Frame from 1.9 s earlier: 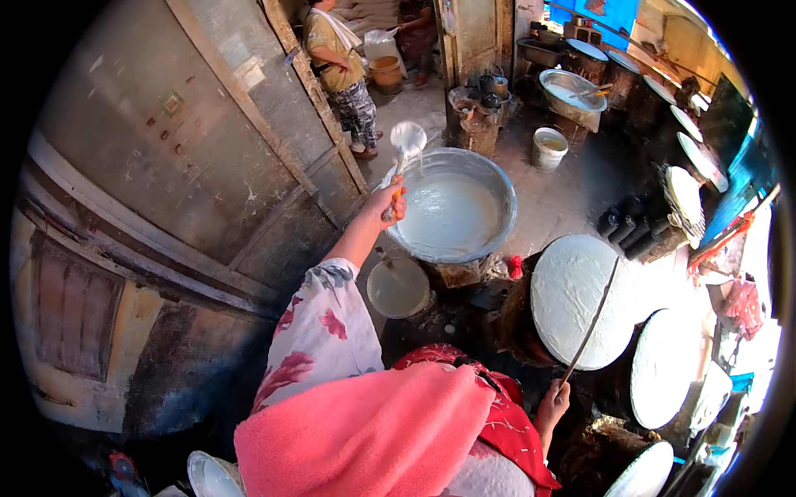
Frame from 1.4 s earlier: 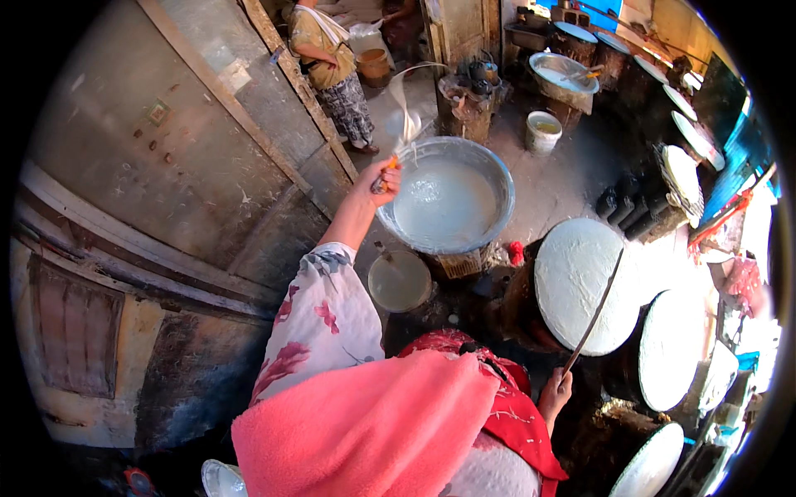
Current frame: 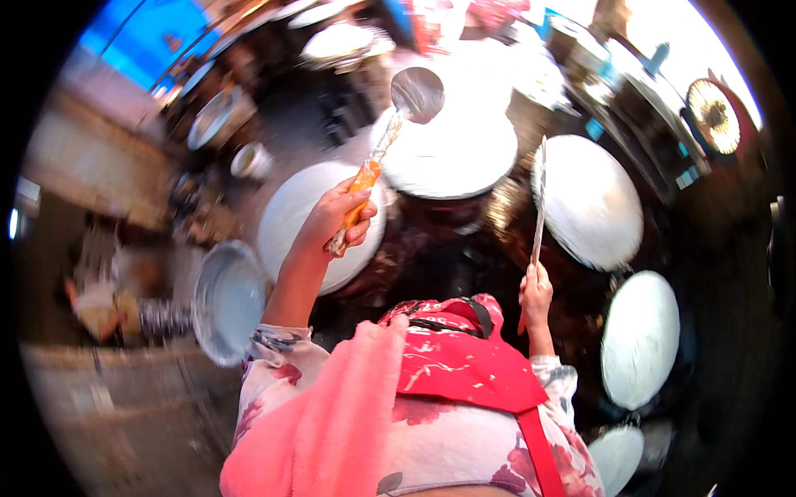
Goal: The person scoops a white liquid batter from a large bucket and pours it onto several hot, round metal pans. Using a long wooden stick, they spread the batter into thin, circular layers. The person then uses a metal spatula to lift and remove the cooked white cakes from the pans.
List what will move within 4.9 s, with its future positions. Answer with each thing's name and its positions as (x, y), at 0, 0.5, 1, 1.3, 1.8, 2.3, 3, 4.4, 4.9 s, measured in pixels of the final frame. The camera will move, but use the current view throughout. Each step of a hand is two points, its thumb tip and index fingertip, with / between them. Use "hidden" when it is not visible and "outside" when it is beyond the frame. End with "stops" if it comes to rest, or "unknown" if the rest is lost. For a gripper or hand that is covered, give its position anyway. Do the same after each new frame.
metal ladle with orange handle: (382, 149) (631, 218) (615, 195) (609, 173) (584, 148) (546, 140) (520, 163) (495, 182) (504, 196)
long wooden spreading stick: (539, 230) (609, 282) (614, 261) (617, 237) (607, 215) (614, 221) (612, 215) (588, 185) (581, 230)
left hand: (365, 189)/(376, 180) (605, 242)/(608, 220) (592, 214)/(608, 194) (585, 194)/(599, 174) (558, 170)/(567, 150) (530, 170)/(532, 143) (498, 202)/(503, 167) (489, 229)/(480, 208) (490, 240)/(485, 215)
right hand: (530, 265)/(526, 260) (595, 299)/(590, 297) (592, 276)/(596, 276) (597, 258)/(599, 259) (597, 245)/(599, 243) (610, 242)/(611, 238) (617, 240)/(617, 240) (614, 224)/(614, 226) (613, 275)/(616, 275)

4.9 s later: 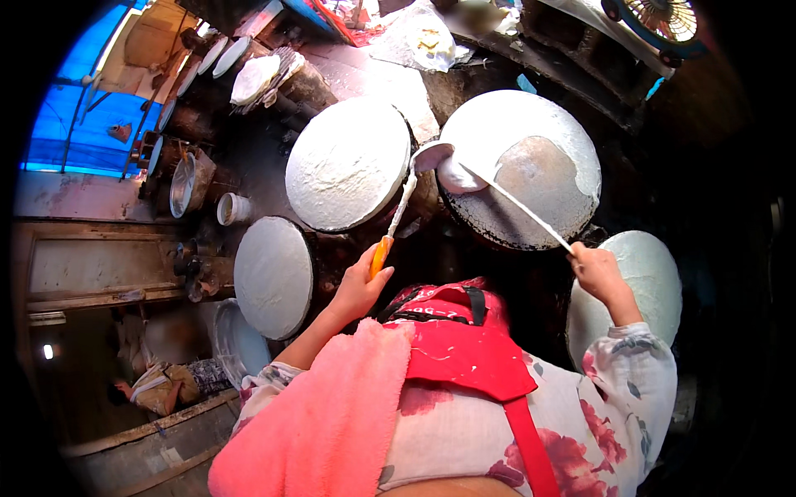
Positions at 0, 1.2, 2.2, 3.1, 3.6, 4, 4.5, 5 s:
metal ladle with orange handle: (398, 215) (370, 222) (388, 233) (400, 226) (406, 225) (406, 219) (416, 197) (435, 202)
long wooden spreading stick: (522, 209) (481, 245) (531, 272) (543, 226) (570, 242) (541, 214) (558, 259) (531, 238)
left hand: (391, 270)/(384, 241) (358, 275)/(365, 253) (370, 274)/(379, 264) (376, 270)/(389, 260) (379, 266)/(393, 261) (381, 256)/(394, 255) (397, 235)/(401, 233) (423, 235)/(423, 234)
right hand: (575, 253)/(579, 252) (474, 292)/(471, 295) (520, 313)/(520, 319) (529, 265)/(532, 269) (542, 265)/(545, 272) (544, 248)/(547, 253) (551, 286)/(554, 291) (504, 269)/(507, 275)

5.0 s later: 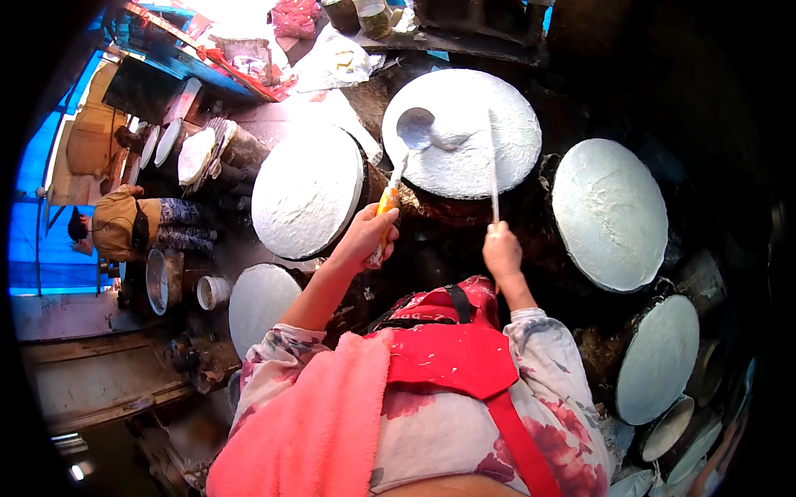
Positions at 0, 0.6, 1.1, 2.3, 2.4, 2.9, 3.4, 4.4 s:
metal ladle with orange handle: (396, 178) (354, 176) (275, 261) (245, 398) (242, 397) (230, 381) (235, 357) (328, 387)
long wooden spreading stick: (494, 186) (473, 132) (497, 154) (382, 152) (378, 138) (313, 115) (426, 209) (513, 494)
thin round white cake: (307, 191) (307, 191) (307, 191) (307, 191) (307, 191) (304, 198) (339, 252) outside
left hand: (396, 210)/(396, 212) (342, 209)/(366, 201) (277, 304)/(294, 283) (258, 423)/(262, 410) (255, 423)/(259, 409) (243, 411)/(248, 396) (242, 387)/(251, 375) (298, 398)/(319, 396)
right hand: (483, 224)/(488, 230) (482, 188)/(485, 193) (505, 191)/(513, 197) (391, 185)/(392, 187) (380, 168)/(383, 173) (330, 157)/(338, 156) (409, 262)/(410, 261) outside

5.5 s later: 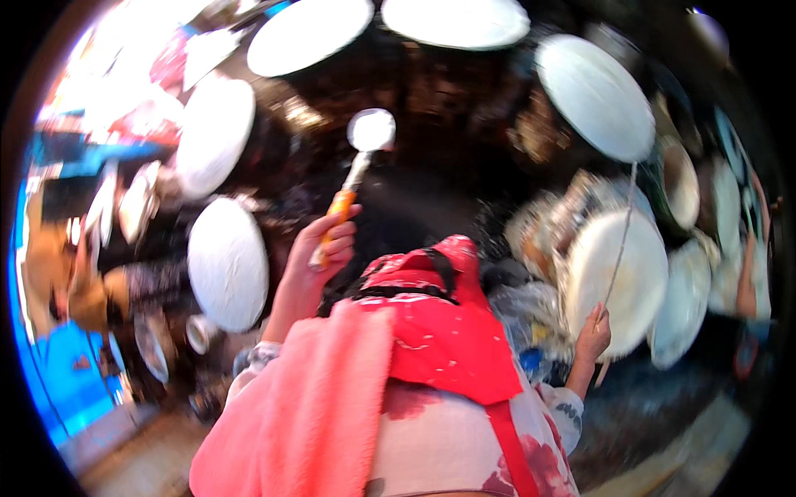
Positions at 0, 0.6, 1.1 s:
metal ladle with orange handle: (353, 179) (246, 321) (258, 355)
long wooden spreading stick: (618, 263) (365, 177) (345, 207)
left hand: (335, 214)/(357, 209) (271, 353)/(272, 332) (279, 359)/(282, 349)
right hand: (593, 310)/(597, 307) (417, 203)/(422, 203) (399, 221)/(401, 221)

